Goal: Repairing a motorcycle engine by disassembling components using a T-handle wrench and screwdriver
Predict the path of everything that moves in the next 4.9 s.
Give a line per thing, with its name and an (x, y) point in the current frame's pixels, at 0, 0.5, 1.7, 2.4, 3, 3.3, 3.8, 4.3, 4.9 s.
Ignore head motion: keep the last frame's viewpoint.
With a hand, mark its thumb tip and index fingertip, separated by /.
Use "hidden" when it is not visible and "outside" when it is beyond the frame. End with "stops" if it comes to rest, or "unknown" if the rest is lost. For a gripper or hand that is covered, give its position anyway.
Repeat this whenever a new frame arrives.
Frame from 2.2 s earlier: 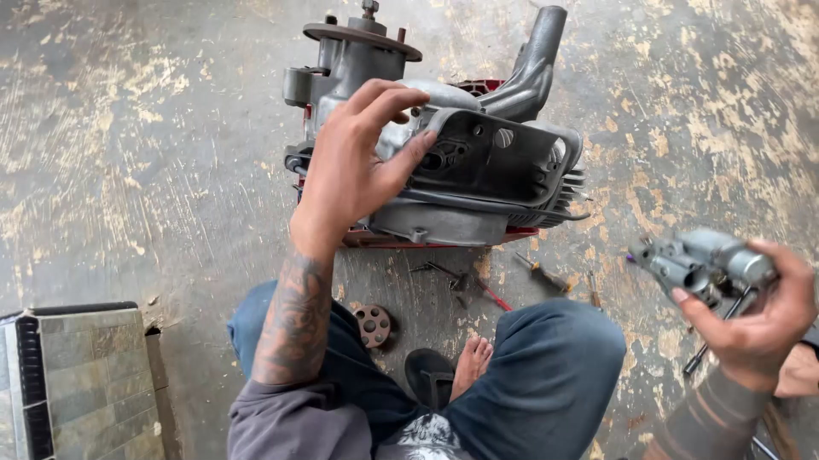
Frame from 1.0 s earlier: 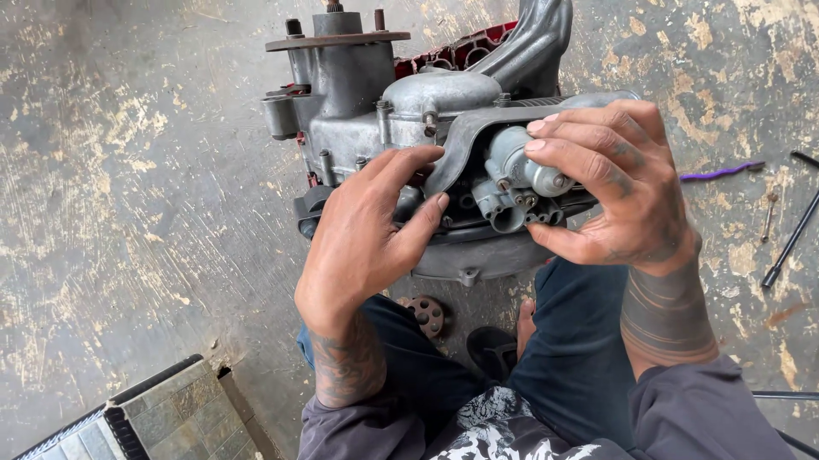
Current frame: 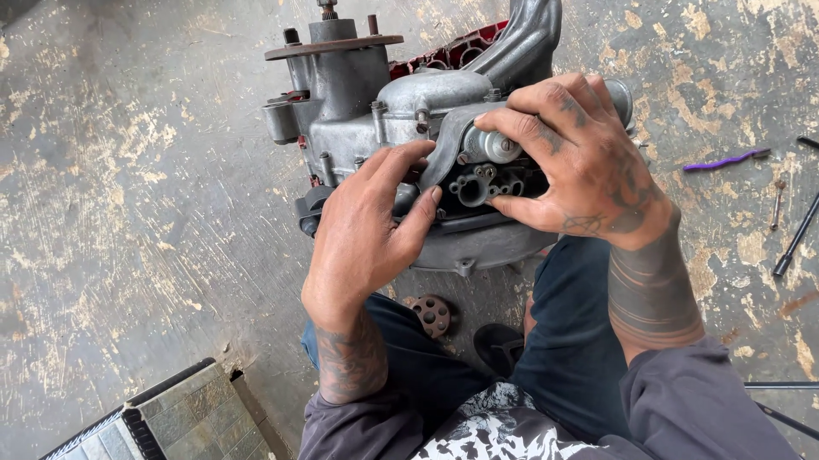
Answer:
silver carburetor: (486, 161) (499, 160) (484, 170) (499, 154) (510, 155) stops
left hand: (433, 197)/(427, 146) (427, 196)/(428, 149) (462, 208)/(454, 141) (472, 188)/(480, 124) (480, 196)/(491, 128) (482, 193)/(491, 124) (482, 199)/(487, 129) (490, 201)/(487, 133) (498, 196)/(489, 136)
right hand: (489, 186)/(482, 118) (506, 182)/(493, 117) (474, 198)/(465, 129) (527, 192)/(528, 103) (553, 138)/(560, 128) (553, 137)/(561, 131) (551, 133)/(558, 124) (554, 134)/(562, 123) (550, 126)/(550, 120)

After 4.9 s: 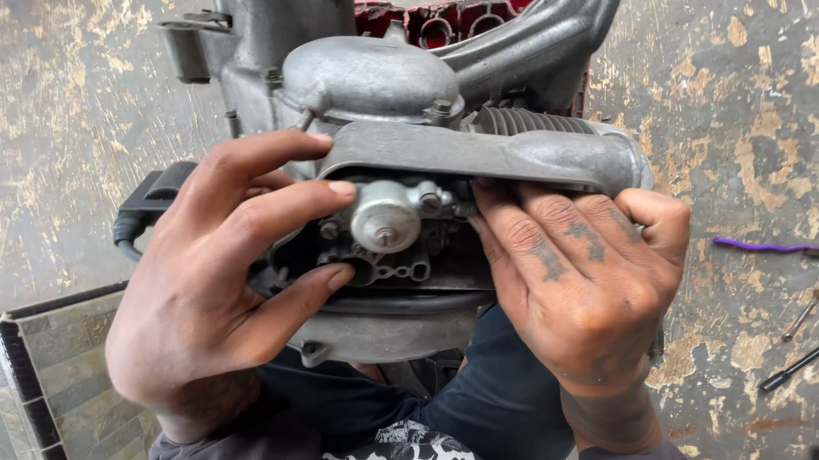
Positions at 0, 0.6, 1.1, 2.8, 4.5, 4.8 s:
silver carburetor: (388, 230) (338, 284) (281, 352) hidden (79, 198) (104, 227)
left hand: (350, 283)/(347, 196) (299, 307)/(322, 222) (291, 308)/(311, 231) unknown
right hand: (482, 194)/(479, 189) (475, 207)/(474, 198) (577, 220)/(616, 190) (638, 342)/(635, 315) (481, 324)/(482, 306) (454, 381)/(461, 339)

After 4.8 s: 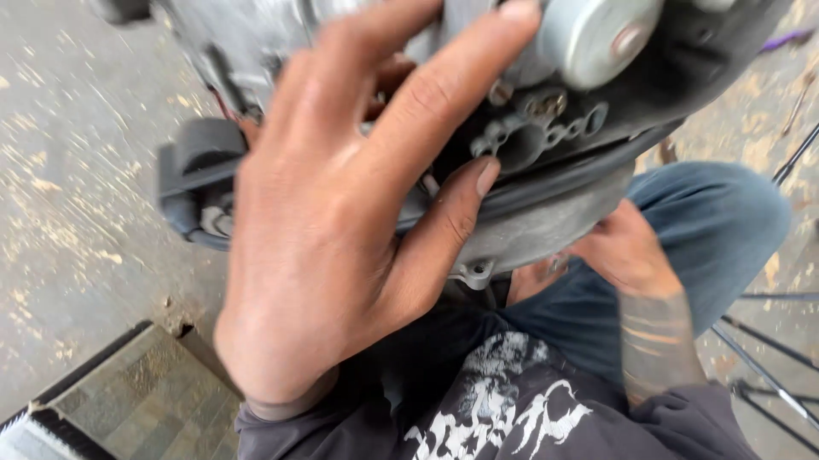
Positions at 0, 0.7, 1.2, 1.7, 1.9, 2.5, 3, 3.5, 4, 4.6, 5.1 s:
silver carburetor: (569, 74) (681, 64) (799, 54) outside stops
long steel sleeve bolt: hidden hidden (784, 64) (674, 88) hidden hidden hidden (636, 96) hidden hidden hidden
left hand: (468, 171)/(502, 38) (477, 221)/(503, 109) (537, 209)/outside (580, 147)/outside (566, 131)/outside (581, 122)/outside (591, 107)/outside (583, 121)/outside (579, 123)/outside (589, 97)/outside (605, 99)/outside

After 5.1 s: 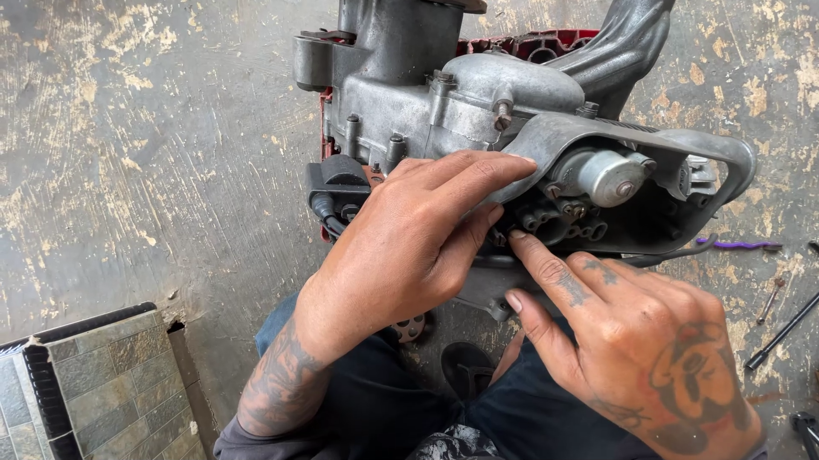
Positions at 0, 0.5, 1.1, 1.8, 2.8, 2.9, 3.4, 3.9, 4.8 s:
long steel sleeve bolt: hidden hidden hidden hidden hidden hidden hidden (495, 372) (594, 205)
left hand: (489, 220)/(529, 169) (482, 225)/(521, 177) (481, 227)/(514, 179) (473, 215)/(517, 154) (455, 183)/(455, 178) (454, 174)/(452, 174) (452, 196)/(482, 139) (465, 229)/(509, 167) (463, 243)/(508, 181)
right hand: (524, 284)/(528, 227) (516, 285)/(524, 232) (545, 303)/(537, 235) (518, 217)/(510, 206) unknown

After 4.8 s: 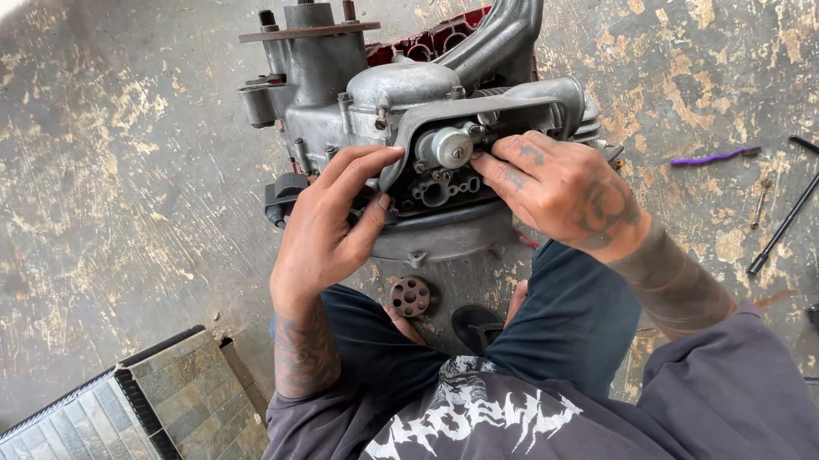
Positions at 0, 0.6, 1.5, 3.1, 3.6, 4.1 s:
black T-handle wrench: (786, 220) (786, 220) (786, 220) (786, 220) (786, 220) (808, 280)
long steel sleeve bolt: (475, 155) (469, 160) (460, 169) hidden hidden hidden
left hand: (382, 206)/(397, 155) (381, 204)/(396, 151) (374, 206)/(388, 155) (363, 192)/(381, 153) (288, 224)/(296, 173) (244, 217)/(249, 209)
right hand: (499, 172)/(474, 150) (482, 174)/(454, 162) (499, 179)/(467, 176) (546, 223)/(524, 173) (714, 284)/(723, 272) (741, 328)/(758, 333)

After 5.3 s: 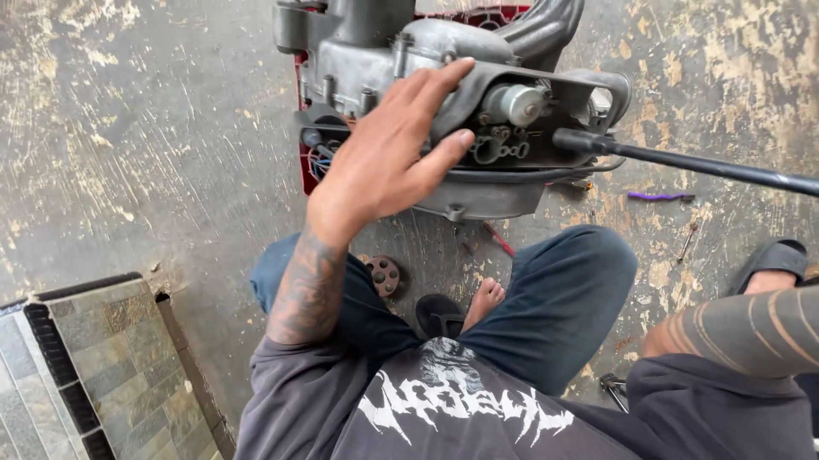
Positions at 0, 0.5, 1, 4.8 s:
left hand: (463, 139)/(466, 56) (448, 160)/(452, 64) (426, 164)/(429, 70) (578, 144)/(610, 87)

